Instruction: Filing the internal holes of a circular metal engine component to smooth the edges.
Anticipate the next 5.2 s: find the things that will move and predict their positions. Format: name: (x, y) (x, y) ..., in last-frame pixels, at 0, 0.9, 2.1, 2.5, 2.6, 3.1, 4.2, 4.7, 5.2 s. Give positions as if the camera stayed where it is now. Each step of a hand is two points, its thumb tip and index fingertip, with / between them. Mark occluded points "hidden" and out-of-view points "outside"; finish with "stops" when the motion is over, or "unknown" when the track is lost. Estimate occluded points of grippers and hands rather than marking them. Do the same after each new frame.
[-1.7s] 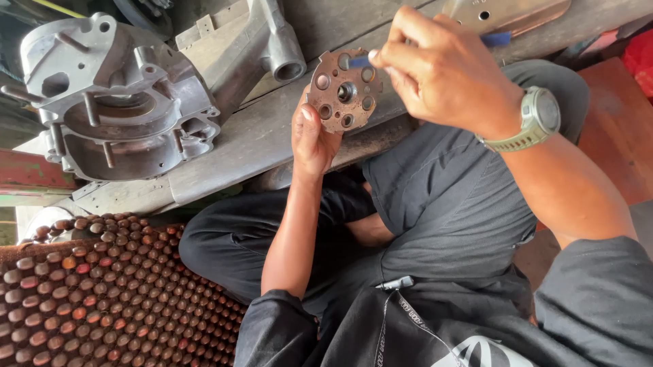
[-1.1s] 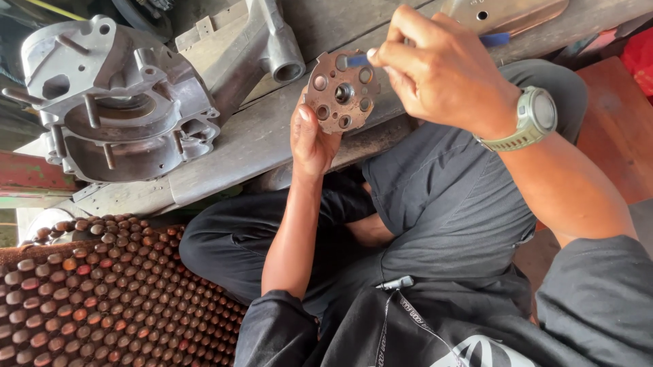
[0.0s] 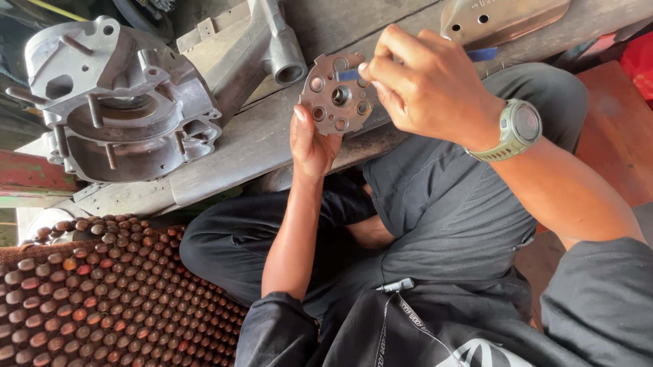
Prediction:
round perforated metal plate with hub: (340, 95) (344, 94) (336, 90) (335, 90) (335, 89) (334, 90) (326, 92) stops
blue-handled brush: (416, 64) (422, 63) (434, 54) (443, 49) (434, 59) (434, 59) (393, 70) (394, 73) (392, 78)
left hand: (298, 108)/(328, 75) (303, 108)/(332, 78) (293, 105)/(322, 71) (294, 107)/(321, 72) (295, 106)/(322, 71) (294, 108)/(319, 73) (282, 101)/(312, 67) (283, 102)/(315, 72) (282, 104)/(313, 72)
right hand: (378, 72)/(373, 77) (383, 72)/(379, 76) (396, 64)/(393, 67) (397, 62)/(396, 63) (393, 72)/(390, 68) (394, 72)/(393, 70) (377, 75)/(372, 64) (374, 75)/(370, 67) (370, 80)/(368, 76)

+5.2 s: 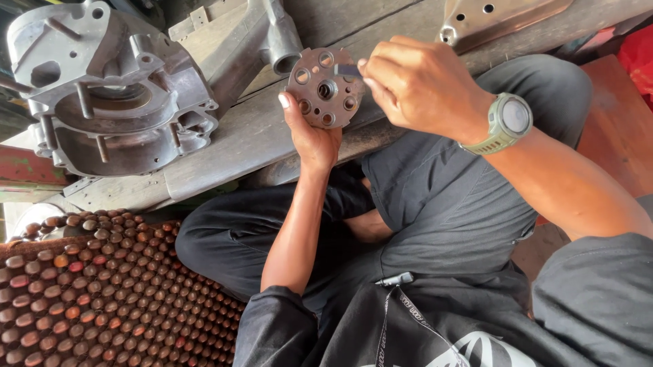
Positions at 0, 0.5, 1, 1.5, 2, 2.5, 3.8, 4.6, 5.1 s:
blue-handled brush: (393, 71) (395, 71) (398, 71) (399, 70) (401, 75) (401, 77) (432, 45) (420, 61) (420, 64)
right hand: (370, 74)/(368, 69) (374, 73)/(373, 70) (376, 73)/(378, 73) (378, 74)/(382, 75) (378, 75)/(384, 77) (378, 80)/(379, 82) (393, 62)/(390, 67) (383, 78)/(381, 80) (381, 82)/(381, 85)

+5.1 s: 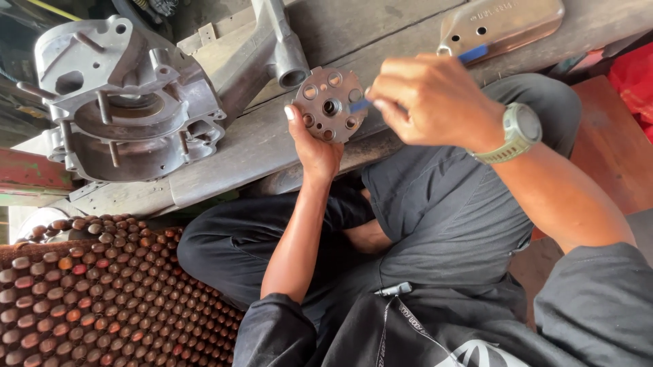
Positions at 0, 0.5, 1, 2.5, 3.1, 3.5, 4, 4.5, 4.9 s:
blue-handled brush: (418, 79) (420, 71) (417, 73) (424, 64) (424, 66) (414, 80) (420, 84) (425, 75) (414, 88)
right hand: (381, 95)/(381, 97) (385, 87)/(384, 86) (381, 94)/(377, 91) (387, 86)/(379, 79) (387, 85)/(379, 78) (379, 103)/(377, 102) (383, 103)/(386, 107) (389, 95)/(386, 94) (381, 110)/(379, 109)

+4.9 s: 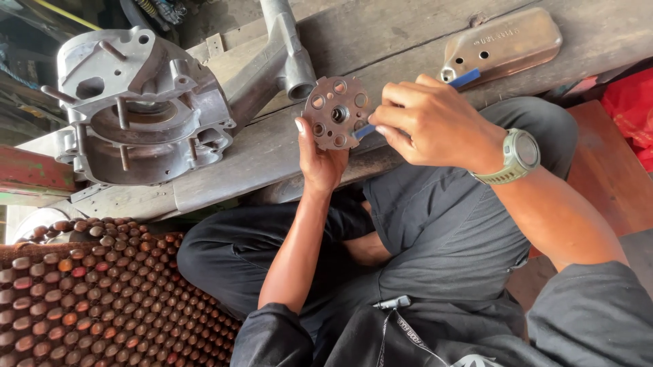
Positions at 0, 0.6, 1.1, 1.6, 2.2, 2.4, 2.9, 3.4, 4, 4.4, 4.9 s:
round perforated metal plate with hub: (339, 113) (342, 110) (353, 117) (358, 124) stops
blue-handled brush: (416, 104) (410, 107) (416, 96) (421, 89) (413, 95) (416, 96) (415, 90) (394, 106) (400, 102) (399, 102) (409, 87)
left hand: (297, 121)/(329, 90) (310, 126)/(331, 87) (322, 139)/(334, 88) (318, 131)/(348, 96) (311, 126)/(354, 108) (316, 130)/(361, 97) (333, 129)/(359, 95) (347, 135)/(354, 96) (352, 136)/(354, 97) (351, 132)/(356, 98) (352, 130)/(358, 99)
right hand: (384, 123)/(383, 123) (383, 131)/(375, 126) (388, 114)/(375, 103) (390, 99)/(377, 93) (376, 110)/(366, 109) (382, 109)/(369, 106) (381, 104)/(369, 99) (377, 120)/(362, 113) (375, 113)/(363, 109) (374, 117)/(362, 113) (384, 100)/(373, 97)

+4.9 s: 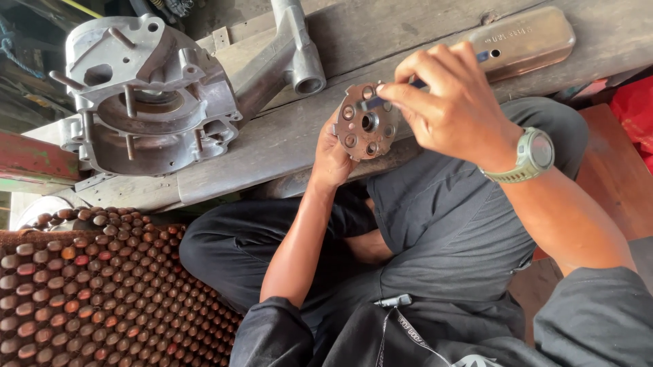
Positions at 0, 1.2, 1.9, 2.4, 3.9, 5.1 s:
round perforated metal plate with hub: (367, 121) (365, 121) (368, 123) (362, 125) (357, 126) (369, 108)
blue-handled brush: (421, 82) (422, 79) (428, 76) (412, 94) (418, 105) (426, 78)
left hand: (361, 124)/(368, 93) (359, 122)/(366, 95) (355, 119)/(363, 97) (355, 118)/(362, 101) (347, 114)/(355, 102) (364, 116)/(362, 100)
right hand: (395, 94)/(384, 92) (393, 93)/(377, 92) (397, 90)/(383, 89) (377, 117)/(368, 115) (381, 118)/(364, 114) (414, 91)/(398, 63)

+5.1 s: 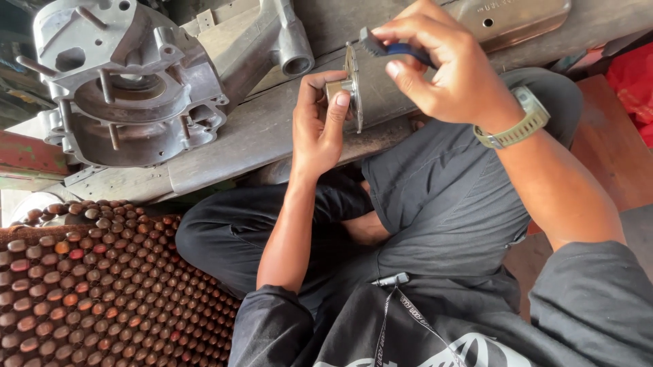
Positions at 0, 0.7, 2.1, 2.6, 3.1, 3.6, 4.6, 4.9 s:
round perforated metal plate with hub: (351, 88) (344, 109) (347, 82) (349, 82) (345, 79) (343, 72) stops
blue-handled brush: (408, 52) (391, 87) (409, 65) (407, 54) (411, 49) (412, 40) (422, 50) (422, 50)
left hand: (346, 97)/(343, 79) (338, 92)/(347, 73) (318, 97)/(314, 87) (316, 101)/(312, 89) (315, 100)/(308, 84) stops
right hand: (396, 67)/(378, 37) (386, 91)/(372, 89) (392, 75)/(393, 53) (400, 66)/(383, 47) (383, 79)/(382, 50) (383, 61)/(379, 37) (391, 62)/(393, 42) (393, 60)/(397, 41)

